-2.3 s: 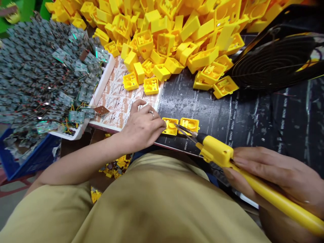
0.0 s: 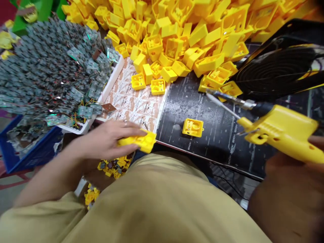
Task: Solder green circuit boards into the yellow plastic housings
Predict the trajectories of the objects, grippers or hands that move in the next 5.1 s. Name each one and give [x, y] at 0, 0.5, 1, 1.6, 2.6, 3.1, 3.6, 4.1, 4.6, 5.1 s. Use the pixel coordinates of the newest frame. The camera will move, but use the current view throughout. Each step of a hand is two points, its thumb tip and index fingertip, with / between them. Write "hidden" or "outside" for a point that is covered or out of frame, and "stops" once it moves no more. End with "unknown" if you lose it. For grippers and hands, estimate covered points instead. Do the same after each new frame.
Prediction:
yellow soldering gun: hidden hidden [218, 112] [185, 115] [206, 114] [172, 110] [187, 108] hidden hidden [201, 141]
yellow plastic housing: [158, 86] [166, 114] [167, 122] [174, 129] [178, 129] [178, 128] [179, 128] stops
yellow plastic housing: [138, 82] [153, 94] [164, 87] [165, 90] [162, 125] [164, 125] stops
green circuit board: hidden hidden hidden hidden hidden hidden [82, 61] [140, 122] stops
left hand: [137, 145]/[148, 134] [170, 119]/[174, 110] [174, 132]/[169, 112] [162, 101]/[168, 91] [100, 107]/[101, 106] [112, 109]/[118, 100] [80, 66]/[88, 63] [138, 105]/[147, 101] [151, 115]/[152, 118] [157, 121]/[157, 123]

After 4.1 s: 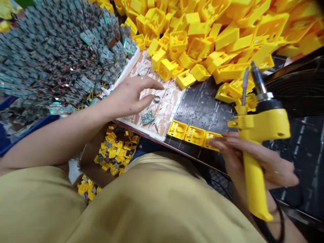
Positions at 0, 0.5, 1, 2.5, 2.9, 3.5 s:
yellow soldering gun: hidden hidden [224, 155] [275, 138] [263, 133] [210, 102]
green circuit board: [147, 119] [147, 119] [147, 119] [147, 119] [147, 119] [158, 126]
left hand: [155, 104]/[163, 101] [165, 117]/[165, 120] [170, 124]/[169, 125] [156, 109]/[158, 108] [165, 112]/[161, 113] [159, 126]/[155, 123]

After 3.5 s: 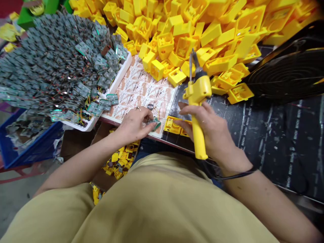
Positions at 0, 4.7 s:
yellow soldering gun: [197, 95] [274, 121]
left hand: [155, 124]/[151, 122] [176, 136]/[185, 118]
right hand: [176, 124]/[176, 116] [219, 142]/[234, 126]

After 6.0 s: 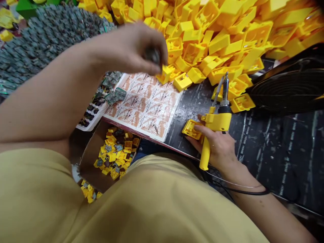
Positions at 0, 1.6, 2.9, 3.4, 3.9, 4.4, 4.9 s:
yellow soldering gun: [216, 125] [247, 161] [232, 156] [243, 155] [218, 125] [197, 99] [197, 106]
green circuit board: [152, 56] hidden hidden hidden [171, 128] [176, 122] [171, 125]
left hand: [157, 90]/[154, 83] [185, 123]/[182, 124] [186, 126]/[183, 126] [187, 126]/[183, 125] [170, 115]/[171, 112] [174, 117]/[169, 117] [179, 110]/[176, 108]
right hand: [189, 135]/[196, 128] [240, 173]/[263, 159] [238, 169]/[241, 174] [247, 170]/[248, 169] unknown

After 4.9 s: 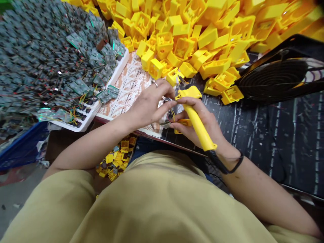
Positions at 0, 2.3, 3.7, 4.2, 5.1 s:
yellow soldering gun: [189, 99] [224, 141] [268, 122] [232, 119] [228, 117]
yellow plastic housing: [214, 129] [214, 129] [214, 129] [210, 134] [203, 128]
yellow plastic housing: [174, 76] [174, 76] [174, 76] [174, 76] [176, 112]
left hand: [173, 104]/[170, 102] [172, 120]/[171, 120] [174, 120]/[170, 122] [176, 128]/[187, 117] [173, 104]/[175, 100]
right hand: [170, 125]/[177, 103] [228, 156]/[232, 152] [233, 140]/[230, 133] [204, 144]/[214, 133] [198, 137]/[206, 127]

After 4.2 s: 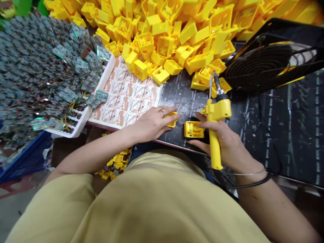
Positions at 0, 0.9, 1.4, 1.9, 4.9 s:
yellow soldering gun: [217, 113] [212, 112] [222, 110] [200, 112] hidden
yellow plastic housing: [194, 130] [187, 125] [192, 127] [177, 129] [181, 126]
yellow plastic housing: [160, 76] [166, 110] [165, 133] [162, 127] [165, 122]
left hand: [164, 127]/[175, 115] [159, 103]/[163, 98] [158, 129]/[182, 131] [155, 127]/[156, 109] [156, 124]/[155, 126]
right hand: [193, 141]/[200, 128] [186, 134]/[191, 123] [191, 133]/[196, 116] [181, 137]/[181, 121] unknown

